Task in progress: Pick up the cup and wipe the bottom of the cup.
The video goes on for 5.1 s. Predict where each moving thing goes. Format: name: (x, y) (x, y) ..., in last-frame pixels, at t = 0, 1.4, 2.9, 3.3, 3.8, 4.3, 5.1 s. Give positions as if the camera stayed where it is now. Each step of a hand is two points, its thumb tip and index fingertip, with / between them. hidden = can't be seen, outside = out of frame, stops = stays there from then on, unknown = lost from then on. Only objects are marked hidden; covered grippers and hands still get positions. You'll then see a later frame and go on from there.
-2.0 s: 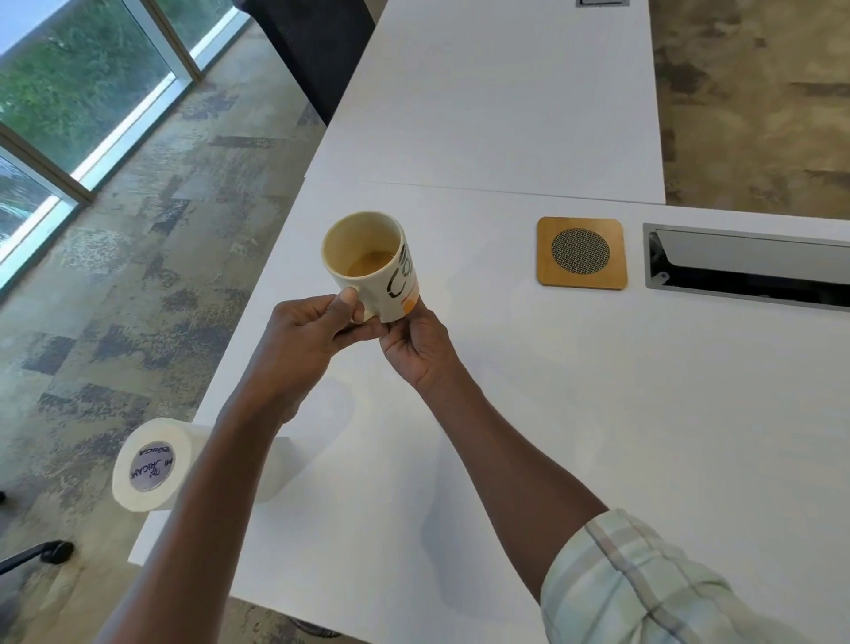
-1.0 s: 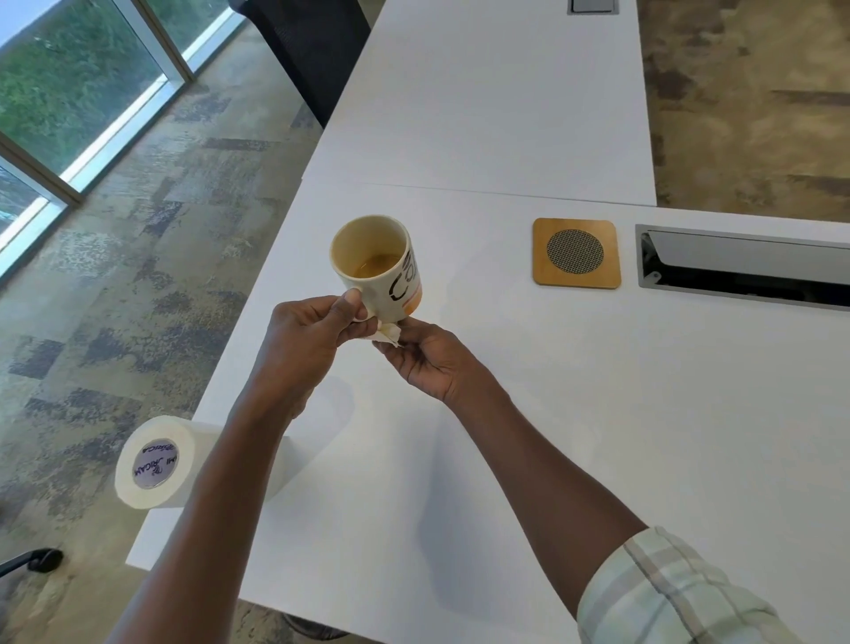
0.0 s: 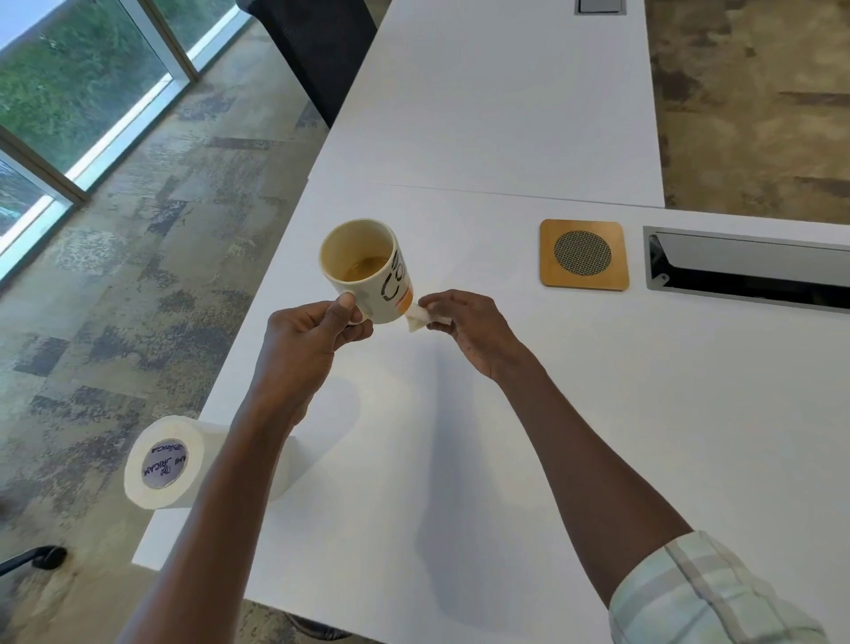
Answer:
cream coffee mug with black lettering: (367, 271) (405, 250) (390, 246) (390, 254) (411, 247) (396, 246) (368, 275)
crumpled stained paper towel: (422, 317) (386, 329) (397, 319) (449, 286) (418, 306) (387, 328) (495, 333)
left hand: (352, 292)/(367, 315) (390, 270)/(400, 295) (373, 265)/(387, 291) (368, 272)/(387, 300) (388, 268)/(399, 301) (374, 268)/(384, 295) (364, 297)/(377, 304)
right hand: (432, 312)/(420, 306) (391, 315)/(391, 285) (403, 306)/(397, 291) (458, 288)/(465, 267) (423, 276)/(421, 257) (392, 319)/(383, 302) (504, 336)/(495, 317)

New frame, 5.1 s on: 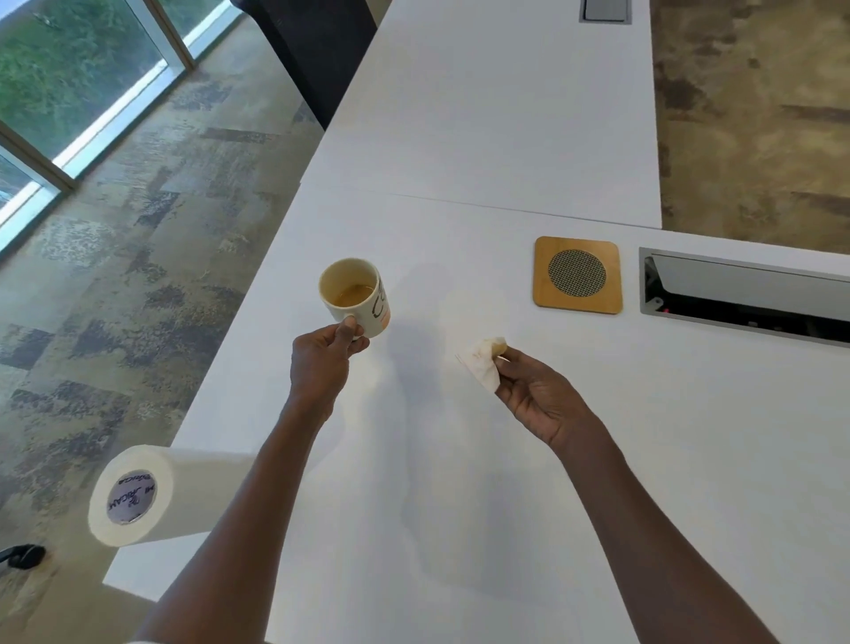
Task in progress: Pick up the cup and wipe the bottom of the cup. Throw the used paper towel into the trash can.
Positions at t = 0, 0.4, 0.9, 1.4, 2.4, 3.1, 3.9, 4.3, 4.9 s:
cream coffee mug with black lettering: (355, 297) (357, 307) (355, 317) (353, 322) stops
crumpled stained paper towel: (483, 361) (517, 375) (522, 380) (534, 384) (626, 484) (758, 576) outside outside hidden
left hand: (350, 320)/(363, 327) (356, 329)/(368, 336) (354, 339)/(366, 344) (357, 346)/(365, 351) (606, 480)/(614, 459) (715, 567)/(734, 572) outside outside outside
right hand: (493, 365)/(484, 344) (527, 379)/(515, 361) (532, 382)/(521, 362) (544, 386)/(532, 365) (642, 494)/(642, 452) (760, 586)/(789, 570) outside outside outside

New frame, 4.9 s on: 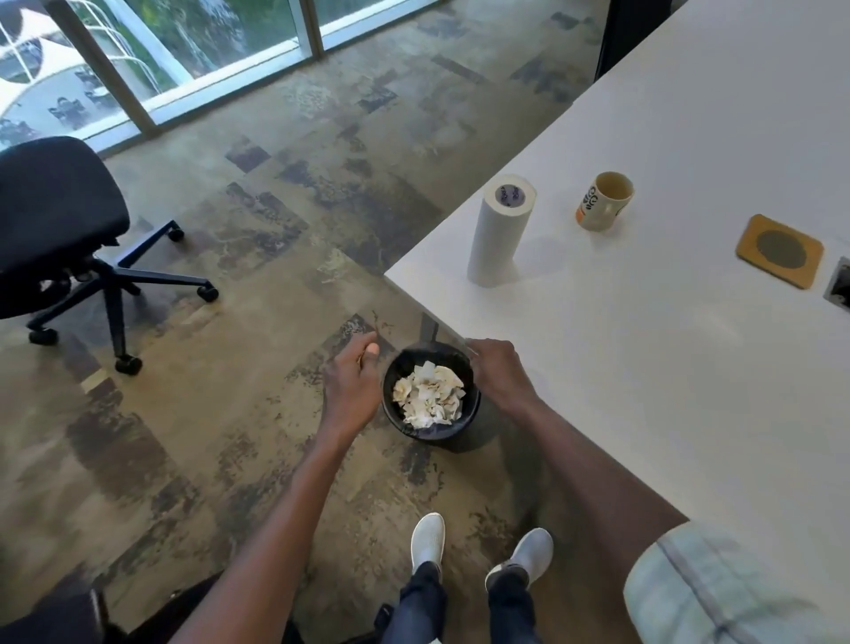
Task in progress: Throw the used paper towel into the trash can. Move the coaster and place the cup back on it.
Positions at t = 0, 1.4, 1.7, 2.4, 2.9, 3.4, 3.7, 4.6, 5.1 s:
left hand: (370, 344)/(377, 331) (546, 318)/(536, 291) (625, 303)/(623, 274) (725, 278)/(722, 249) (757, 235)/(756, 229) (738, 213)/(743, 218) (739, 223)/(738, 220) (740, 242)/(760, 246) (744, 245)/(753, 239)
right hand: (481, 364)/(462, 358) (606, 357)/(603, 339) (712, 361)/(711, 343) outside outside (834, 280)/(841, 283) (817, 280)/(821, 285) (797, 274)/(813, 280) (797, 290)/(820, 291)

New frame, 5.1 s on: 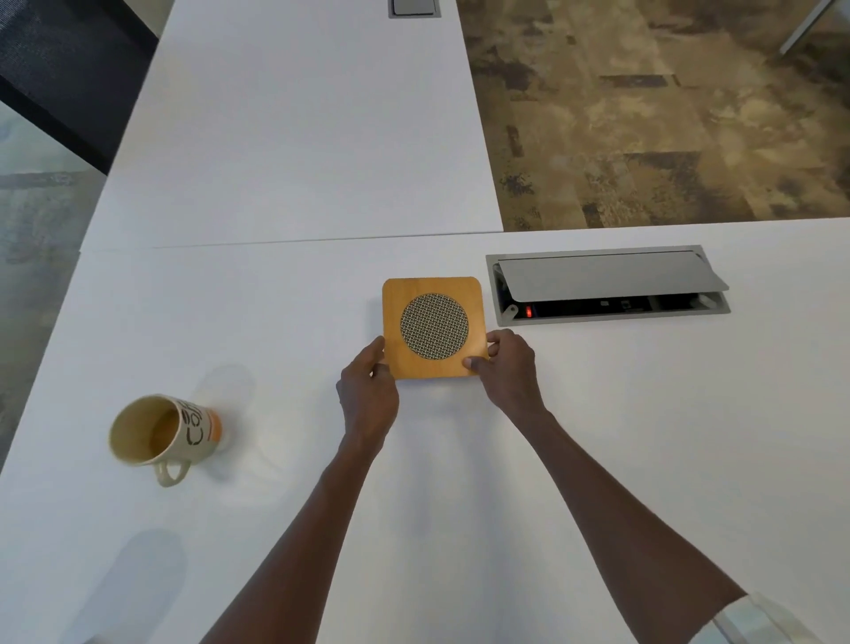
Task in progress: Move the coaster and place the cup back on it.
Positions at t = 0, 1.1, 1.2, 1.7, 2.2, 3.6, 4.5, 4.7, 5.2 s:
cream coffee mug with black lettering: (165, 434) (165, 434) (165, 434) (165, 434) (165, 434) (165, 431) (171, 427) (183, 422) (288, 423)
square wooden coaster with mesh center: (434, 327) (439, 464) stops
left hand: (375, 364)/(382, 338) (382, 517)/(380, 481) (381, 518)/(379, 482) (390, 526)/(385, 488) (388, 534)/(386, 489) (153, 482)/(178, 478) (169, 467)/(167, 459) (178, 466)/(174, 454) (280, 480)/(284, 464)
right hand: (466, 361)/(487, 339) (477, 501)/(496, 475) (477, 504)/(496, 479) (477, 510)/(496, 486) (476, 511)/(498, 491) (253, 435)/(236, 407) (228, 438)/(185, 418) (245, 436)/(195, 410) (353, 456)/(303, 417)

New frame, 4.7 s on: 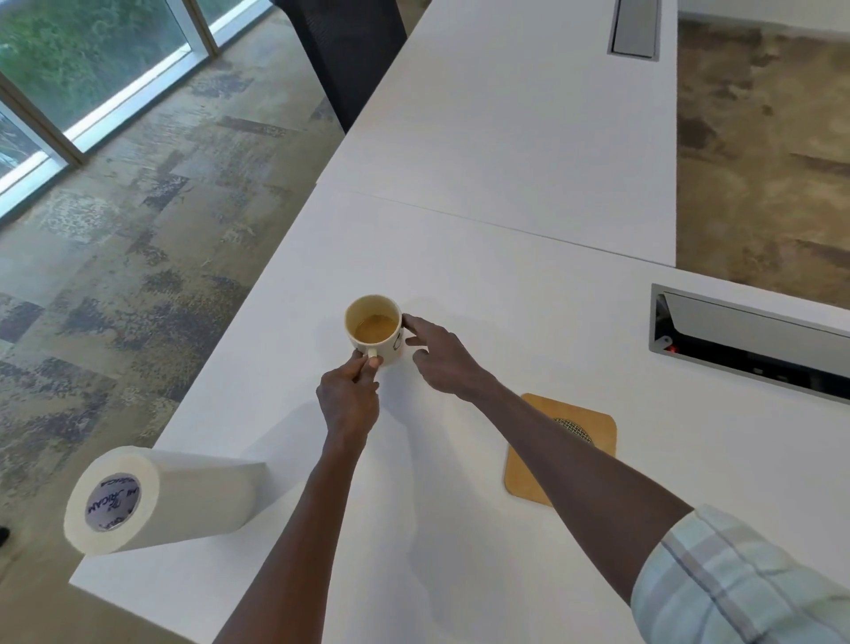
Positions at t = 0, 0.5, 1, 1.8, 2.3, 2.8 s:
cream coffee mug with black lettering: (376, 329) (464, 359) (562, 420) (582, 444) (584, 446) (586, 450)
left hand: (371, 358)/(365, 350) (453, 396)/(453, 387) (546, 461)/(551, 450) (571, 481)/(573, 479) (576, 483)/(574, 469) (572, 487)/(582, 498)
right hand: (428, 354)/(397, 321) (517, 400)/(488, 352) (611, 476)/(583, 423) (627, 498)/(604, 442) (632, 499)/(606, 440) (634, 502)/(606, 451)

